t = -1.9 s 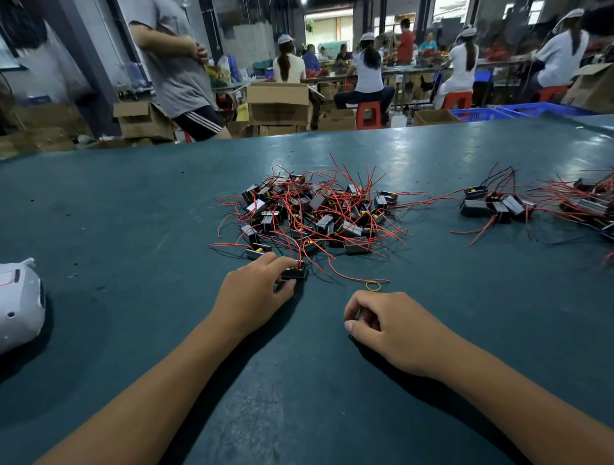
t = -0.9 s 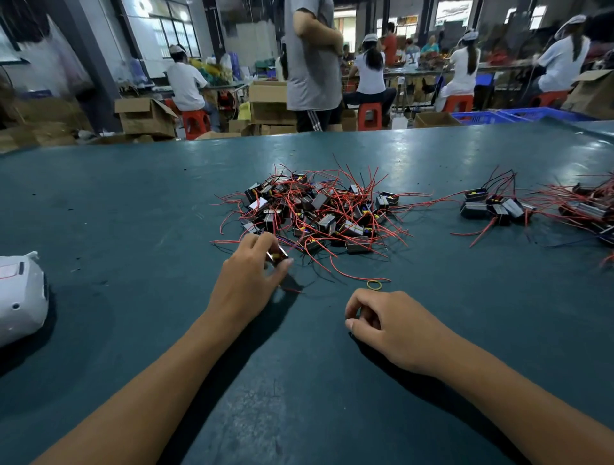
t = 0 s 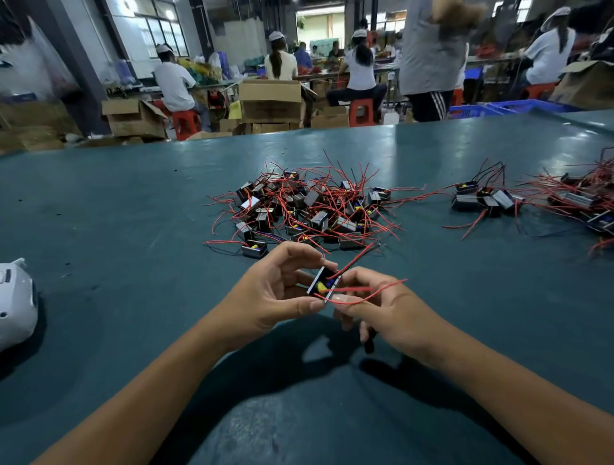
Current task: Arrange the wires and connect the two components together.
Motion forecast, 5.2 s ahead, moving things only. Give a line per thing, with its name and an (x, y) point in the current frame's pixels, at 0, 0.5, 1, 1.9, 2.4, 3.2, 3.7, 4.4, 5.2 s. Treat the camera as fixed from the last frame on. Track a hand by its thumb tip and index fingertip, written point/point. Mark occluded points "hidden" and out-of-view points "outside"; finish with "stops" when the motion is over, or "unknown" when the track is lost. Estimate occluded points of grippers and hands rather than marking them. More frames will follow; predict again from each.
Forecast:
black module with red and black wires: (324, 284) (337, 292) (323, 305) (317, 307) (296, 317) (293, 322) stops
black module with blue, brown, red and black wires: (244, 230) (244, 230) (244, 230) (244, 230) (244, 230) (243, 231) (243, 232) (242, 229) (238, 218)
left hand: (321, 305)/(320, 263) (328, 297)/(337, 275) (332, 314)/(334, 305) (320, 304)/(326, 310) (304, 311)/(301, 315) (246, 233)/(250, 237) (236, 231)/(248, 223) (237, 235)/(244, 226) (238, 226)/(244, 212)
right hand: (331, 298)/(331, 294) (332, 298)/(342, 301) (328, 301)/(340, 303) (346, 282)/(348, 284) (336, 300)/(338, 290) (349, 294)/(340, 295) (343, 292)/(340, 300) (343, 296)/(342, 304) (341, 300)/(340, 309)

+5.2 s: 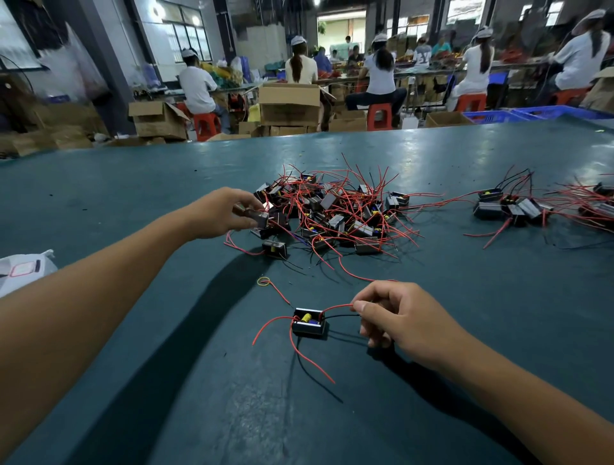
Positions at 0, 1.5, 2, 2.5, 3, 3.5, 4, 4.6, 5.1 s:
black module with blue, brown, red and black wires: (255, 218) (335, 274) (350, 283) (358, 293) (369, 286) (389, 262) (394, 254) (398, 259) (383, 269)
left hand: (255, 225)/(261, 212) (333, 234)/(340, 284) (351, 249)/(341, 300) (357, 256)/(350, 278) (377, 319)/(371, 278) (379, 316)/(373, 268) (386, 324)/(382, 257) (373, 324)/(376, 284) (392, 311)/(365, 289)
right hand: (357, 304)/(355, 313) (351, 290)/(347, 272) (358, 285)/(353, 282) (353, 287)/(362, 278) (368, 282)/(361, 275) (388, 254)/(393, 246) (392, 248)/(385, 244) (391, 249)/(391, 263) (375, 266)/(383, 268)

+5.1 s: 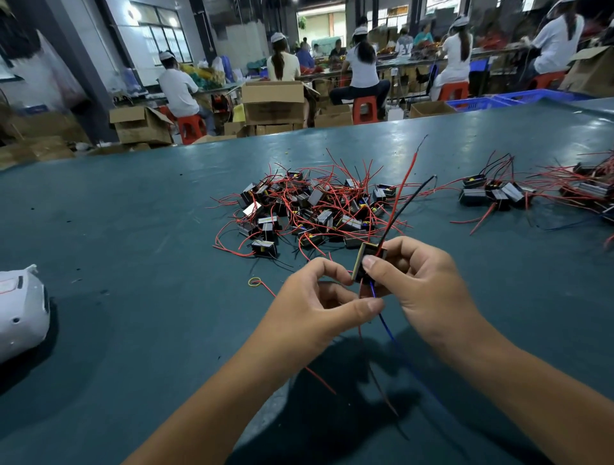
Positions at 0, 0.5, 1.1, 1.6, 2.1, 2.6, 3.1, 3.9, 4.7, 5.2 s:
black module with red and black wires: (305, 323) (305, 323) (305, 323) (305, 323) (312, 325) (291, 326) stops
black module with blue, brown, red and black wires: (368, 263) (369, 262) (371, 263) (390, 242) (381, 282) (377, 299) (393, 308) (390, 310) (394, 300) (386, 299)
left hand: (380, 303)/(354, 283) (375, 306)/(355, 272) (376, 309)/(357, 268) (314, 257)/(319, 255) (325, 309)/(329, 293) (308, 310)/(307, 293) (294, 295)/(298, 286) (326, 278)/(321, 287) (331, 271)/(330, 284) (320, 273)/(334, 272)
right hand: (362, 259)/(370, 261) (365, 256)/(366, 266) (368, 255)/(365, 266) (389, 237)/(376, 236) (376, 279)/(364, 284) (370, 296)/(371, 302) (383, 302)/(384, 298) (364, 289)/(365, 291) (358, 281)/(362, 282) (353, 290)/(352, 290)

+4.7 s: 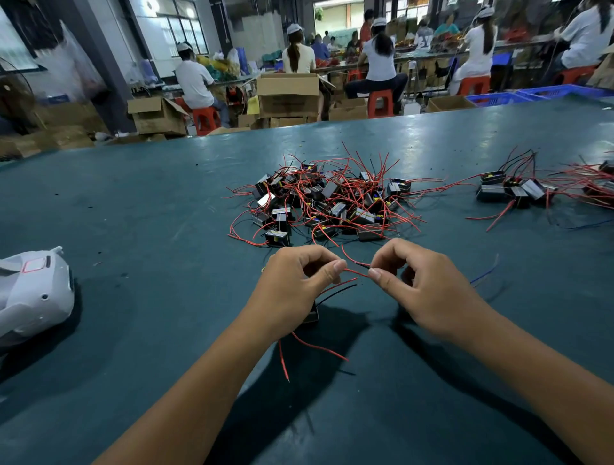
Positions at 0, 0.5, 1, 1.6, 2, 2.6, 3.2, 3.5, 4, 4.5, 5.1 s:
black module with red and black wires: (308, 314) (308, 314) (308, 314) hidden hidden (311, 321) (313, 321) (315, 320) (314, 319) (323, 318) (328, 323)
black module with blue, brown, red and black wires: (407, 292) (399, 291) (403, 290) (399, 287) (405, 281) (396, 285) (398, 287) (400, 284) (402, 282) (399, 281) (396, 281)
left hand: (344, 262)/(343, 274) (333, 263)/(346, 263) (341, 252)/(343, 249) (350, 261)/(345, 267) (339, 257)/(335, 260) (350, 287)/(350, 287) (353, 295)/(350, 294) (352, 291)/(347, 293) (346, 279)/(344, 286) (350, 278)/(355, 283) (360, 283)/(356, 288)
right hand: (371, 272)/(375, 273) (366, 281)/(364, 280) (366, 282)/(354, 272) (368, 276)/(366, 278) (378, 268)/(382, 275) (356, 282)/(363, 285) (358, 286)/(369, 290) (357, 280)/(367, 281) (367, 270)/(368, 276) (362, 272)/(361, 278) (359, 273)/(361, 278)

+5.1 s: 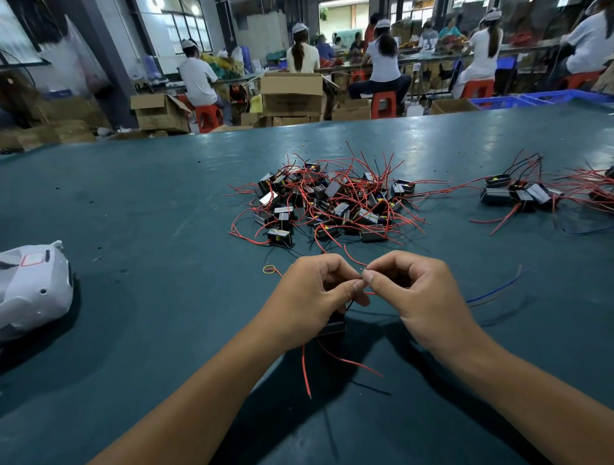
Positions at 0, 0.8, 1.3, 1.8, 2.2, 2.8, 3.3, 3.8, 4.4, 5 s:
black module with blue, brown, red and black wires: (400, 282) (395, 284) (394, 286) (391, 290) (390, 294) (390, 300) (397, 292) (394, 297) (388, 301) (387, 312)
left hand: (363, 284)/(359, 288) (358, 281)/(346, 263) (361, 282)/(347, 263) (359, 272)/(352, 268) (357, 274)/(349, 286) (353, 278)/(345, 298) (346, 272)/(357, 271) (357, 282)/(351, 280) (354, 284)/(348, 294) (346, 289)/(338, 310)
right hand: (362, 273)/(364, 278) (360, 275)/(362, 282) (359, 277)/(361, 284) (356, 283)/(356, 289) (357, 290)/(355, 290) (359, 292)/(357, 297) (362, 286)/(360, 288) (359, 291)/(355, 293) (357, 291)/(355, 293) (355, 287)/(360, 295)

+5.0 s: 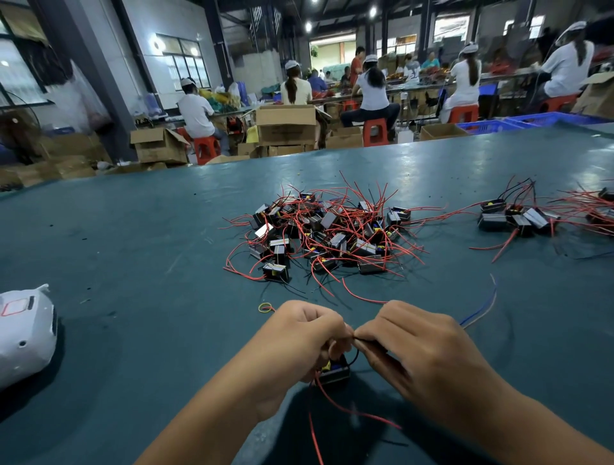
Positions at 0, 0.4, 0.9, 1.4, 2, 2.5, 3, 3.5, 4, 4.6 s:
black module with blue, brown, red and black wires: (393, 357) (399, 343) (395, 345) (397, 344) (400, 341) (401, 342) (398, 346) (399, 346) (398, 345) (401, 338)
left hand: (348, 330)/(341, 357) (352, 332)/(358, 316) (360, 327)/(357, 325) (363, 322)/(352, 330) (357, 323)/(361, 320) (359, 331)/(360, 321) (356, 325)/(352, 329) (356, 325)/(352, 329) (358, 323)/(352, 327) (356, 322)/(356, 331)

